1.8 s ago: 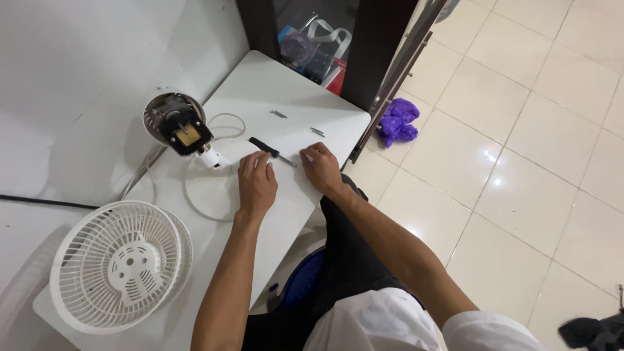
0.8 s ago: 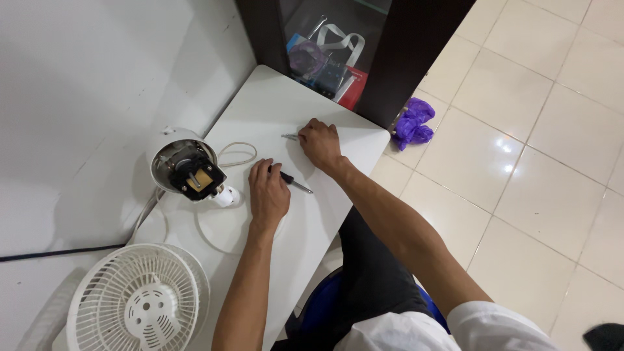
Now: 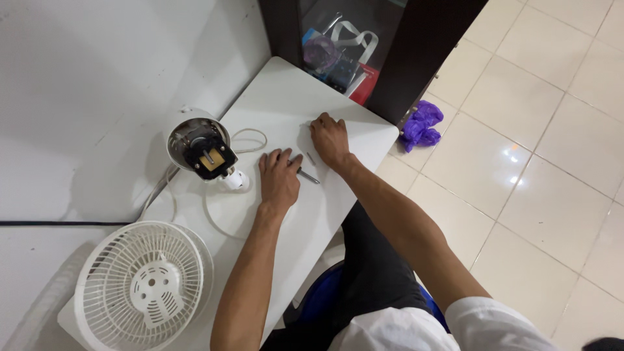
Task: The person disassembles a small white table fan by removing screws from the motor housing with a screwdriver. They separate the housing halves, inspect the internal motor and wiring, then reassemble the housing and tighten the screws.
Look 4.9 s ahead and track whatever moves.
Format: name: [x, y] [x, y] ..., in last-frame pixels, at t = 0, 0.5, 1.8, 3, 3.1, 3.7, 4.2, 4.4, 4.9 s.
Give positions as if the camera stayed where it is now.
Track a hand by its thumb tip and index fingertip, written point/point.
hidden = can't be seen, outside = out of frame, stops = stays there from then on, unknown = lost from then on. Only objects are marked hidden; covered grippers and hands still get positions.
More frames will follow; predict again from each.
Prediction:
long silver screw: [307, 126] [310, 127] [238, 182] [188, 165] [187, 165] [182, 160] [189, 155] stops
left hand: [291, 172]/[299, 158] [288, 170]/[293, 151] [237, 208]/[236, 201] [181, 185]/[178, 182] [181, 184]/[178, 182] [179, 177]/[169, 176] [174, 175]/[144, 159] [177, 170]/[149, 147] [176, 168]/[150, 147]
right hand: [313, 129]/[314, 129] [317, 131]/[319, 129] [264, 171]/[260, 155] [204, 154]/[191, 123] stops

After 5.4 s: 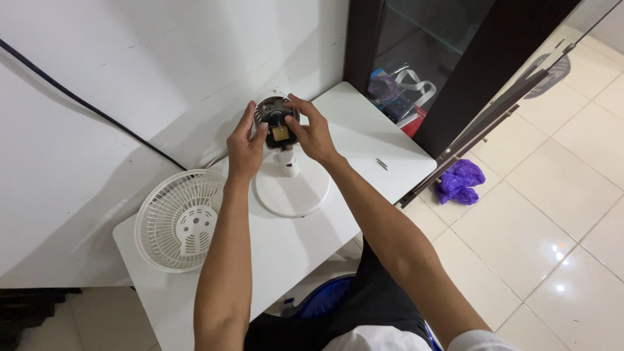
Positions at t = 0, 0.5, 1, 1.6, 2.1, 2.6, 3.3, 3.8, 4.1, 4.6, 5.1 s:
black-handled screwdriver: hidden hidden [340, 170] [340, 170] [345, 168] [347, 165] [327, 183] [288, 192] [254, 171] [250, 159] [255, 152]
left hand: [265, 123]/[251, 102] [265, 125]/[253, 104] [260, 141]/[246, 128] [336, 173]/[340, 164] [331, 172]/[337, 154] [336, 167]/[339, 152] [324, 194]/[321, 179] [288, 197]/[292, 188] [258, 180]/[249, 167] [253, 164]/[242, 154] [259, 156]/[249, 152]
right hand: [287, 117]/[287, 98] [288, 118]/[289, 95] [331, 137]/[329, 129] [352, 185]/[358, 179] [360, 181]/[360, 179] [365, 176]/[366, 174] [341, 168]/[340, 163] [297, 167]/[295, 159] [296, 134]/[298, 112] [283, 130]/[268, 95] [282, 126]/[269, 108]

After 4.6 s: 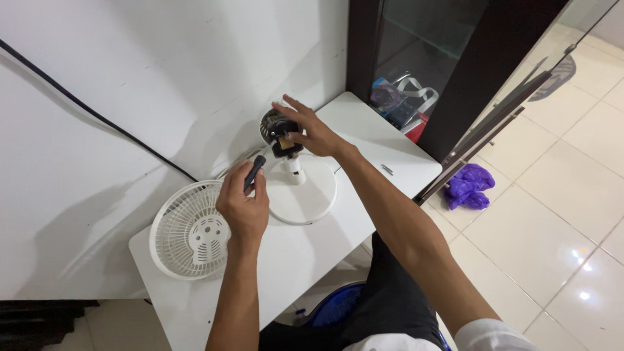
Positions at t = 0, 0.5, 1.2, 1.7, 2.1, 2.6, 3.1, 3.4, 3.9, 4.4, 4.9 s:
black-handled screwdriver: [257, 166] [262, 159] [270, 158] [272, 155] [278, 146] [277, 155] [278, 149] [279, 152] stops
left hand: [261, 171]/[250, 160] [266, 163]/[256, 158] [273, 162]/[266, 159] [275, 163]/[268, 158] [285, 162]/[282, 159] [292, 160]/[272, 161] [291, 160]/[277, 156] [289, 161]/[277, 160] [279, 161]/[298, 154] [277, 158]/[291, 151] [277, 156]/[292, 144]
right hand: [288, 138]/[273, 104] [288, 134]/[274, 117] [290, 135]/[277, 117] [290, 135]/[278, 117] [292, 134]/[278, 117] [289, 136]/[278, 113] [295, 184]/[287, 167] [299, 180]/[285, 173] [294, 179]/[289, 173] [296, 180]/[291, 167] [296, 180]/[295, 167]

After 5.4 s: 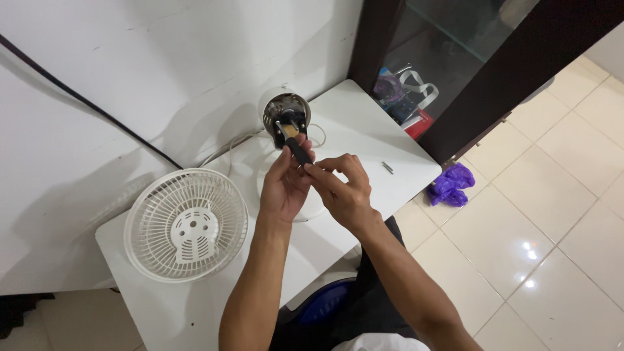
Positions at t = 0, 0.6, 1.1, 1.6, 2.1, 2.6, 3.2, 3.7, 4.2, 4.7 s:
left hand: [283, 149]/[300, 138] [281, 147]/[299, 136] [283, 146]/[297, 138] [283, 145]/[299, 135] [284, 143]/[296, 136] [287, 139]/[299, 136] [290, 138]/[302, 134] [289, 136]/[301, 134] [289, 135]/[300, 131] [282, 136]/[298, 131]
right hand: [306, 176]/[308, 166] [308, 176]/[311, 164] [309, 173]/[308, 162] [301, 179]/[303, 168] [306, 182]/[300, 170] [306, 181]/[307, 166] [311, 171]/[319, 161] [315, 166]/[315, 154] [312, 163]/[319, 146] [302, 169]/[308, 157]

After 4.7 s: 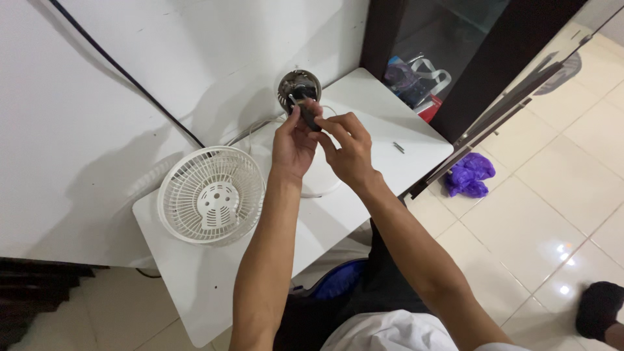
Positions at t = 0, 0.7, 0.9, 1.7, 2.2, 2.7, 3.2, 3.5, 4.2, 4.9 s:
long silver screw: [291, 97] [293, 96] [294, 96] [303, 97] [296, 97] [299, 95] [298, 95] [299, 94] [307, 87] [306, 88]
left hand: [294, 107]/[309, 103] [293, 109]/[308, 101] [293, 107]/[306, 104] [294, 106]/[308, 105] [290, 108]/[303, 104] [290, 109]/[306, 104] [289, 108]/[304, 107] [287, 107]/[305, 109] [312, 117]/[304, 105] [312, 117]/[307, 105]
right hand: [312, 132]/[317, 119] [317, 131]/[315, 117] [315, 135]/[316, 119] [319, 138]/[319, 122] [317, 135]/[317, 121] [313, 134]/[315, 119] [315, 132]/[312, 116] [311, 132]/[317, 118] [315, 110]/[303, 122] [307, 105]/[292, 110]

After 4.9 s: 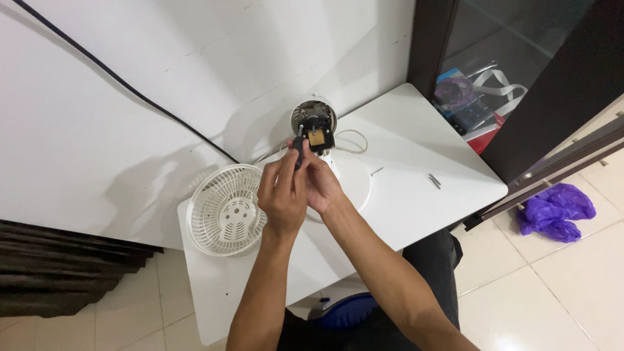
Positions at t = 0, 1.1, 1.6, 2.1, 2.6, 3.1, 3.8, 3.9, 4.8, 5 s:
left hand: [301, 159]/[292, 150] [288, 165]/[288, 151] [294, 164]/[288, 151] [300, 165]/[287, 155] [289, 167]/[286, 154] [295, 163]/[283, 154] [298, 160]/[282, 153] [301, 162]/[287, 156] [301, 166]/[281, 157] [290, 166]/[281, 156]

